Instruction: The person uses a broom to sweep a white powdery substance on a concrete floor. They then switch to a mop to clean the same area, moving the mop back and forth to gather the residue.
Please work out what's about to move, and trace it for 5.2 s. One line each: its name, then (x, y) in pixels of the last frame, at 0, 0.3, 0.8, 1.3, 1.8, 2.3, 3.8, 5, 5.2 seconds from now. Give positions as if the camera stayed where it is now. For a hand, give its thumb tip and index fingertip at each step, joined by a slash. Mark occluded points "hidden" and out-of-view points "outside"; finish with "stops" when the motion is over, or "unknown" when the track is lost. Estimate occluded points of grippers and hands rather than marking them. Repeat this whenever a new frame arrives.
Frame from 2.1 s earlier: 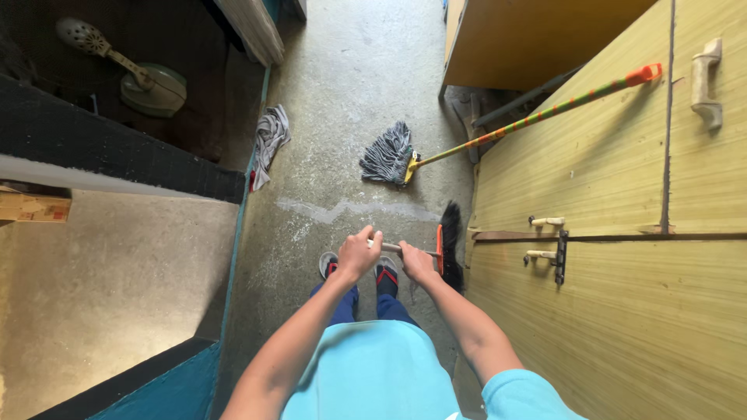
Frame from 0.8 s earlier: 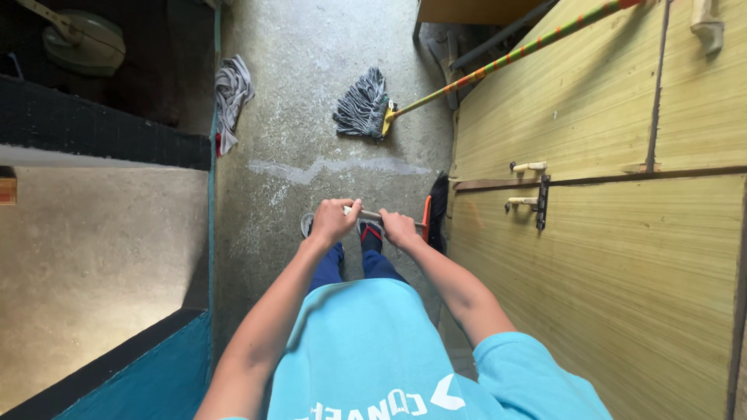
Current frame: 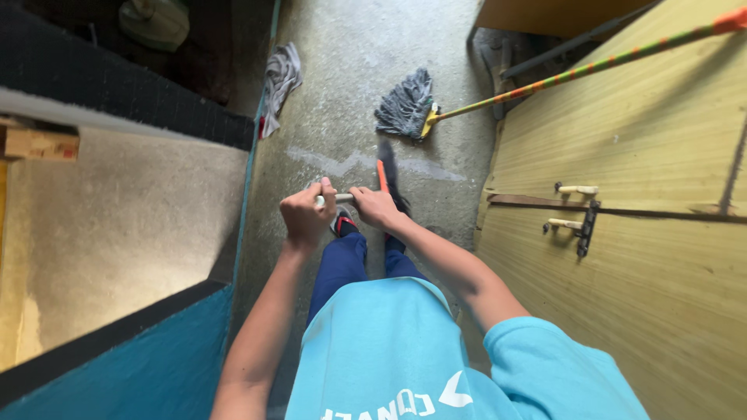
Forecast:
broom with orange head and black bristles: (384, 189) (454, 204) (473, 176) (405, 184) (452, 217) (467, 227) (396, 199) (432, 202) (372, 177)
left hand: (326, 179)/(326, 194) (370, 179)/(373, 186) (409, 197)/(405, 193) (343, 180)/(343, 191) (392, 175)/(391, 189) (420, 199)/(415, 207) (358, 204)/(356, 213) (351, 193)/(359, 210) (322, 181)/(333, 199)
right hand: (354, 204)/(353, 195) (401, 205)/(399, 199) (422, 200)/(422, 187) (363, 199)/(364, 195) (401, 207)/(406, 203) (417, 218)/(422, 211) (362, 198)/(357, 209) (374, 216)/(378, 213) (339, 201)/(342, 197)

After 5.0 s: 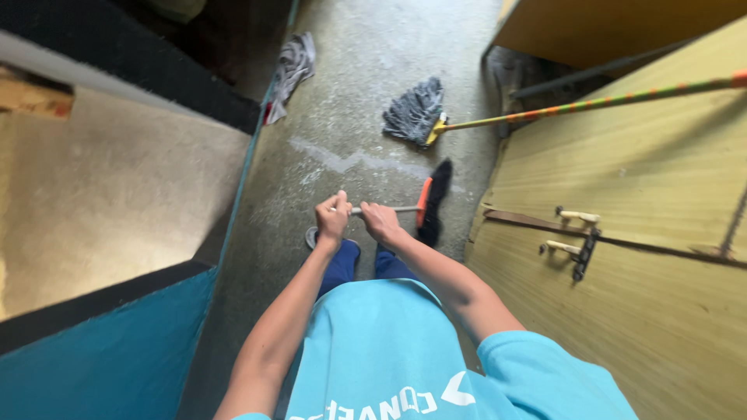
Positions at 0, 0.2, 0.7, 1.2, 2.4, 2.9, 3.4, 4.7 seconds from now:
broom with orange head and black bristles: (421, 208) (364, 177) (416, 203) (451, 211) (452, 207) (415, 198) (456, 223) (453, 215)
left hand: (342, 191)/(349, 209) (314, 177)/(323, 196) (337, 161)/(341, 187) (387, 184)/(385, 203) (397, 184)/(391, 201) (351, 180)/(352, 200) (411, 188)/(409, 203) (393, 163)/(392, 180)
right hand: (363, 216)/(367, 213) (329, 198)/(332, 195) (358, 195)/(365, 191) (396, 210)/(400, 204) (402, 208)/(404, 196) (359, 206)/(363, 196) (405, 211)/(410, 202) (398, 198)/(403, 193)

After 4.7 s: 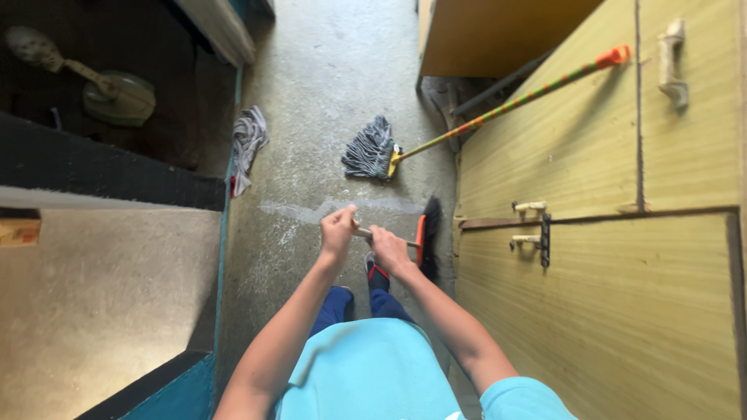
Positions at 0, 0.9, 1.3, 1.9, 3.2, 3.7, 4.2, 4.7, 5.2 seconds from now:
broom with orange head and black bristles: (420, 244) (341, 208) (413, 237) (409, 238) (408, 215) (350, 221) (402, 220) (428, 221) (422, 220)
left hand: (351, 208)/(354, 224) (317, 205)/(320, 223) (319, 204)/(322, 232) (316, 235)/(326, 254) (324, 225)/(338, 242) (316, 219)/(323, 240) (348, 199)/(352, 217) (364, 219)/(370, 210) (348, 239)/(353, 230)
right hand: (367, 239)/(371, 233) (324, 228)/(321, 222) (352, 240)/(359, 235) (351, 258)/(353, 254) (358, 244)/(357, 235) (328, 243)/(327, 237) (364, 228)/(362, 222) (387, 225)/(388, 218) (374, 238)/(374, 229)

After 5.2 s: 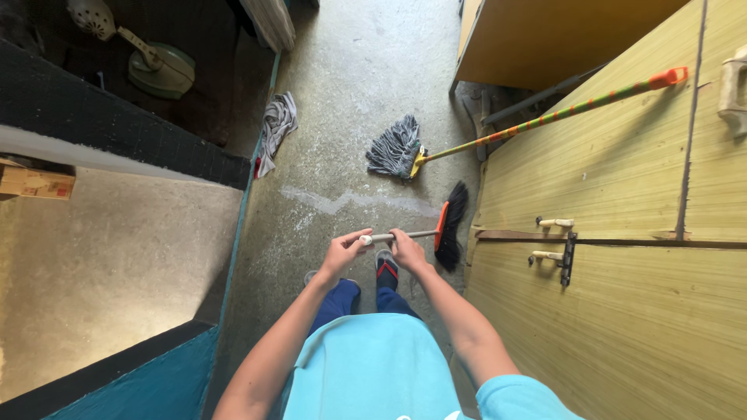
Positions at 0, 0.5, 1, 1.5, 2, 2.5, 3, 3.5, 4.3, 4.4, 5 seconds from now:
broom with orange head and black bristles: (440, 231) (435, 232) (368, 220) (421, 246) (445, 252) (440, 252) (441, 251) (405, 244) (442, 231) (440, 230) (373, 217)
left hand: (364, 241)/(370, 232) (373, 241)/(368, 224) (306, 223)/(303, 212) (332, 206)/(330, 196) (388, 230)/(383, 222) (376, 238)/(373, 235) (396, 243)/(381, 244) (334, 254)/(328, 263) (374, 239)/(370, 248) (380, 241)/(376, 248) (317, 245)/(313, 256)
right hand: (389, 243)/(390, 234) (387, 237)/(388, 231) (326, 226)/(331, 222) (361, 226)/(364, 223) (412, 238)/(417, 231) (401, 234)/(394, 239) (403, 239)/(399, 243) (352, 245)/(356, 256) (395, 244)/(391, 232) (400, 250)/(395, 232) (335, 249)/(334, 238)

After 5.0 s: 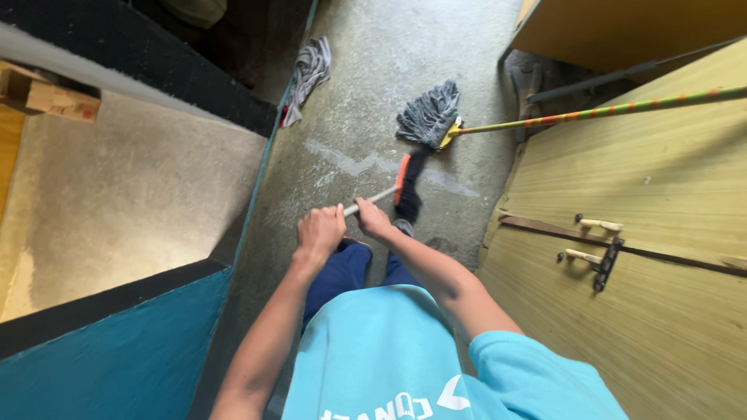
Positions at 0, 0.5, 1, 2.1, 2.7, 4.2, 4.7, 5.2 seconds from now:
broom with orange head and black bristles: (400, 184) (432, 203) (484, 233) (449, 220) (479, 229) (457, 218) (411, 198) (489, 236)
left hand: (340, 207)/(334, 218) (344, 181)/(341, 192) (428, 206)/(420, 212) (365, 193)/(363, 201) (409, 203)/(403, 208) (381, 205)/(376, 211) (349, 177)/(345, 189) (416, 208)/(412, 214)
right hand: (356, 212)/(356, 200) (368, 205)/(373, 201) (431, 224)/(435, 221) (384, 215)/(390, 210) (418, 221)/(422, 218) (398, 219)/(400, 211) (365, 199)/(370, 195) (432, 225)/(432, 220)

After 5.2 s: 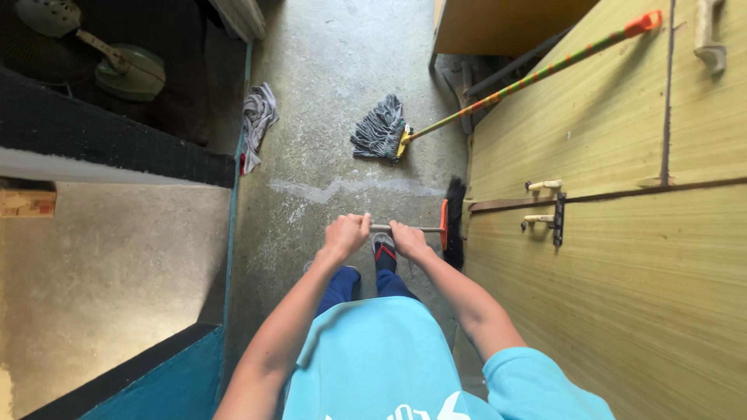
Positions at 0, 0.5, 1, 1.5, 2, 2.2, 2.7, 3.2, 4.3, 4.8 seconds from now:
broom with orange head and black bristles: (445, 229) (344, 203) (384, 214) (428, 227) (341, 209) (356, 211) (421, 225) (424, 220) (373, 220) (435, 210)
left hand: (368, 215)/(367, 223) (296, 221)/(297, 232) (306, 204)/(308, 215) (355, 224)/(353, 229) (278, 218)/(277, 227) (280, 207)/(280, 217) (364, 206)/(361, 205) (366, 208)/(374, 200) (285, 206)/(268, 202) (363, 202)/(355, 194)
right hand: (393, 232)/(392, 227) (318, 229)/(321, 224) (338, 226)/(342, 221) (381, 238)/(383, 234) (304, 232)/(308, 226) (314, 230)/(314, 220) (377, 225)/(381, 215) (388, 225)/(390, 217) (326, 220)/(329, 214) (391, 214)/(391, 208)

